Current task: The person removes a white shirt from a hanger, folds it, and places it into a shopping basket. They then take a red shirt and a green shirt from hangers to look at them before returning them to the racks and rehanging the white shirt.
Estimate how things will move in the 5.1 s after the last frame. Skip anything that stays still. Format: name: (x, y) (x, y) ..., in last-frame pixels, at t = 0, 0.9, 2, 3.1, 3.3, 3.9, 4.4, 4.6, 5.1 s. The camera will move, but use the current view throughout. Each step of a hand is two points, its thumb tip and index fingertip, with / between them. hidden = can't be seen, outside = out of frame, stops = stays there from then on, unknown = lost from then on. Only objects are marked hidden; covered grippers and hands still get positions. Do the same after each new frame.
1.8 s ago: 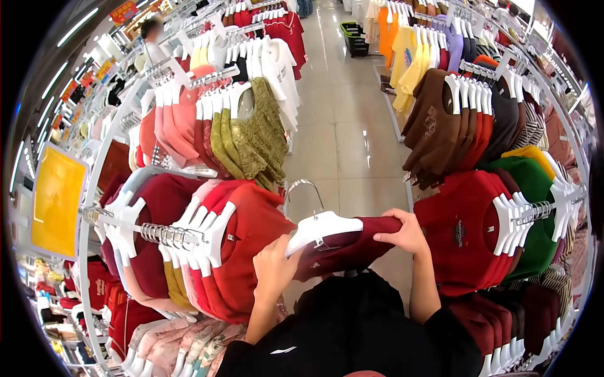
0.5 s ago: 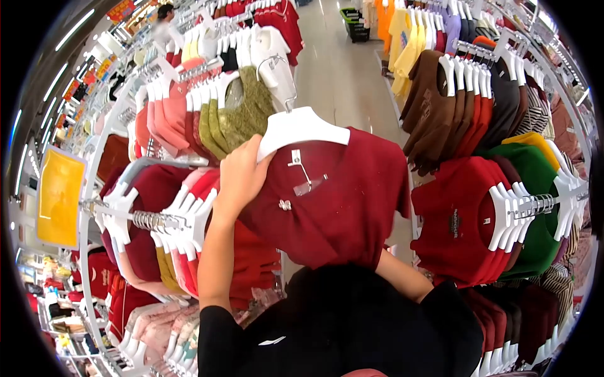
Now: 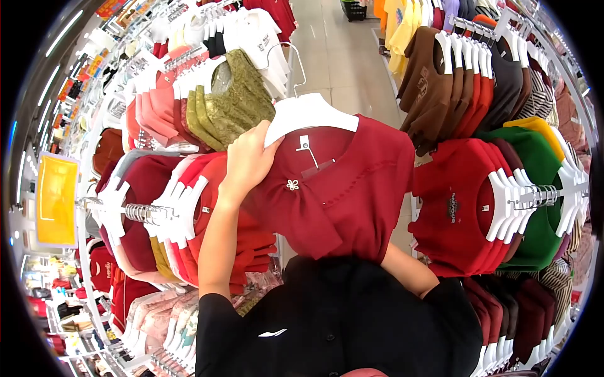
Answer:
burgundy top on white hanger: (330, 193) (376, 157) (299, 53) (310, 13) outside outside outside outside outside
left hand: (281, 136)/(268, 135) (350, 60)/(348, 70) outside/(309, 3) outside outside outside outside outside outside
right hand: (336, 205)/(312, 206) (376, 196)/(358, 178) (343, 68)/(353, 54) (360, 60)/(359, 65) (363, 47)/(362, 50) (377, 30)/(371, 34) outside outside outside

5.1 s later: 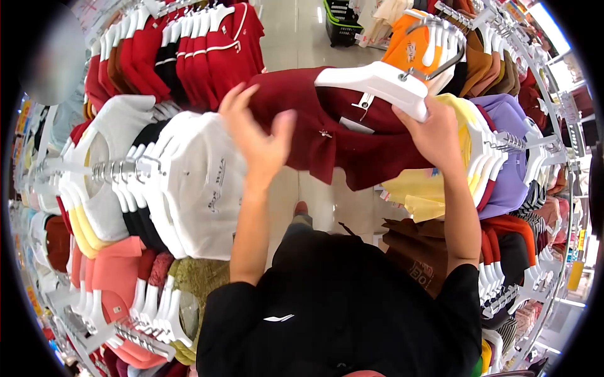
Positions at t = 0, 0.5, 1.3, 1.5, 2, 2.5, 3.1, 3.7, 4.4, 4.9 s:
burgundy top on white hanger: (335, 132) (343, 99) (340, 53) (342, 46) (339, 44) (332, 46) (392, 22) (384, 5) (355, 9) (290, 5)
left hand: (290, 112)/(254, 87) (287, 121)/(299, 116) (383, 95)/(388, 104) (377, 70)/(379, 75) (365, 48)/(366, 52) (313, 60)/(306, 57) outside outside outside outside
right hand: (395, 108)/(406, 102) (400, 15)/(407, 18) outside outside outside outside outside outside outside outside

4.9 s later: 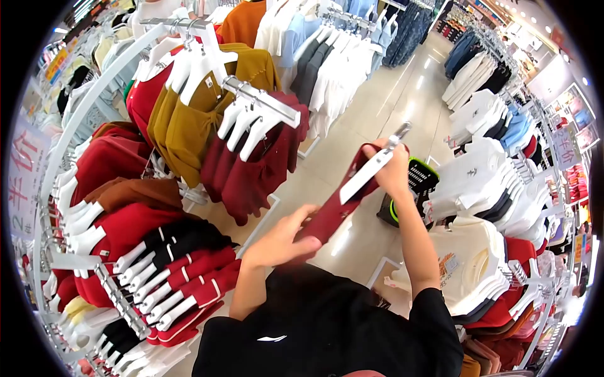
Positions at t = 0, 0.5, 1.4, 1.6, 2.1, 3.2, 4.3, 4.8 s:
burgundy top on white hanger: (332, 212) (301, 189) (278, 196) (266, 194) (257, 190) stops
white shirt: hidden hidden (404, 200) (404, 200) (404, 200) (404, 200) (403, 194) (414, 178)
left hand: (321, 240)/(318, 210) (273, 191)/(265, 170) (271, 165)/(262, 151) (284, 148)/(276, 135) (381, 141)/(379, 139) (332, 167)/(327, 171) (376, 163)/(374, 166) (381, 162)/(378, 164)
right hand: (365, 150)/(373, 149) (313, 123)/(314, 120) (293, 127)/(293, 122) (302, 124)/(301, 117) (381, 194)/(381, 196) (412, 172)/(411, 175) (401, 188)/(406, 192) (420, 180)/(421, 183)

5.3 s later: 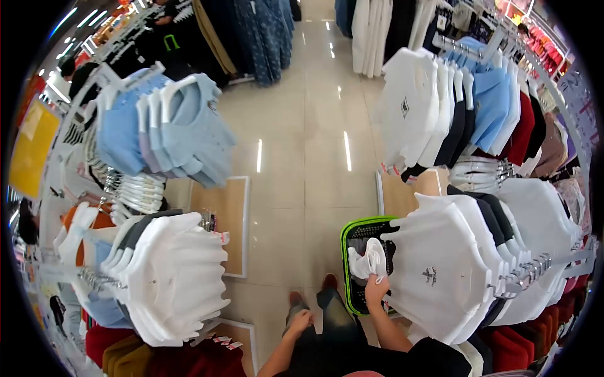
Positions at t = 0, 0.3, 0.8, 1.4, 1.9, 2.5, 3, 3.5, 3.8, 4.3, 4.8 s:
white shirt: (368, 261) (326, 312) (263, 369) outside outside outside outside outside outside outside outside
left hand: (311, 311)/(314, 315) (301, 297)/(326, 301) (215, 350)/(216, 336) outside outside outside outside outside outside outside outside
right hand: (374, 274)/(374, 277) (340, 328)/(338, 319) outside/(314, 367) outside/(253, 363) outside/(218, 376) outside/(222, 375) outside (235, 375)/(235, 372) outside outside outside

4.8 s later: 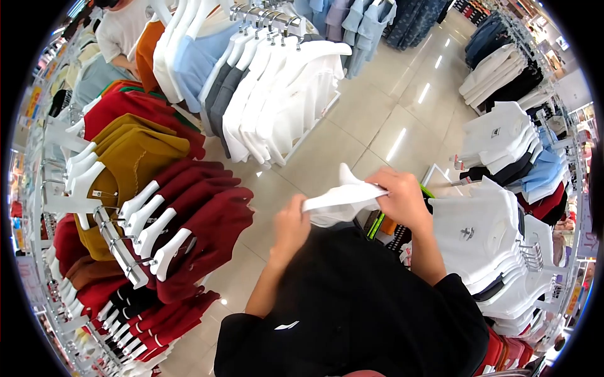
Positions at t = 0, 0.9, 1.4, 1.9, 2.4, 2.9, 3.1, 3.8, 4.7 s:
white shirt: (342, 198) (336, 202) (346, 182) (373, 130) (363, 145) (388, 126) (388, 115) (377, 82) (353, 134)
white plastic hanger: (296, 57) (296, 57) (296, 57) (296, 57) (300, 73) (345, 57) (388, 68) (412, 83) (392, 101)
left hand: (305, 210)/(304, 200) (282, 219)/(285, 210) (314, 185)/(316, 174) (360, 149)/(359, 144) (373, 158)/(370, 153) (379, 139)/(373, 131) (378, 123)/(373, 124) (366, 84)/(361, 89) (347, 127)/(340, 135)
right hand: (380, 189)/(369, 182) (391, 209)/(389, 211) (405, 188)/(399, 188) (367, 60)/(363, 40) (327, 63)/(320, 52) (376, 46)/(368, 35) (411, 61)/(404, 58) (428, 83)/(426, 75) (408, 97)/(403, 88)

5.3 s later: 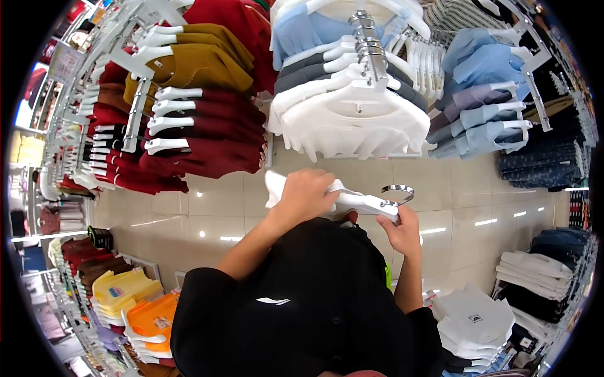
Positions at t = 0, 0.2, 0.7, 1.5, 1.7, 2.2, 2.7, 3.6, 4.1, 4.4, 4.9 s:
white shirt: (281, 190) (282, 199) (271, 188) (240, 192) (340, 164) (336, 165) (321, 169) (342, 171) (348, 169) (349, 161) (348, 164)
white plastic hanger: (373, 205) (364, 206) (354, 202) (323, 185) (318, 178) (313, 179) (270, 146) (309, 164) (302, 169) (290, 164) (312, 173)
left hand: (335, 192)/(326, 189) (349, 200)/(340, 194) (346, 205)/(342, 194) (327, 197)/(308, 176) (321, 196)/(309, 168) (324, 198)/(305, 175) (286, 153)/(261, 148) (331, 179)/(315, 162) (297, 174)/(294, 162) (277, 165)/(277, 152) (281, 169)/(280, 156)
right hand: (377, 216)/(383, 205) (363, 217)/(369, 206) (349, 214)/(353, 205) (388, 201)/(384, 190) (373, 193)/(370, 173) (345, 190)/(341, 173) (389, 191)/(391, 186) (361, 178)/(373, 160) (385, 173)/(386, 164) (409, 170)/(412, 157) (395, 178)/(406, 159)

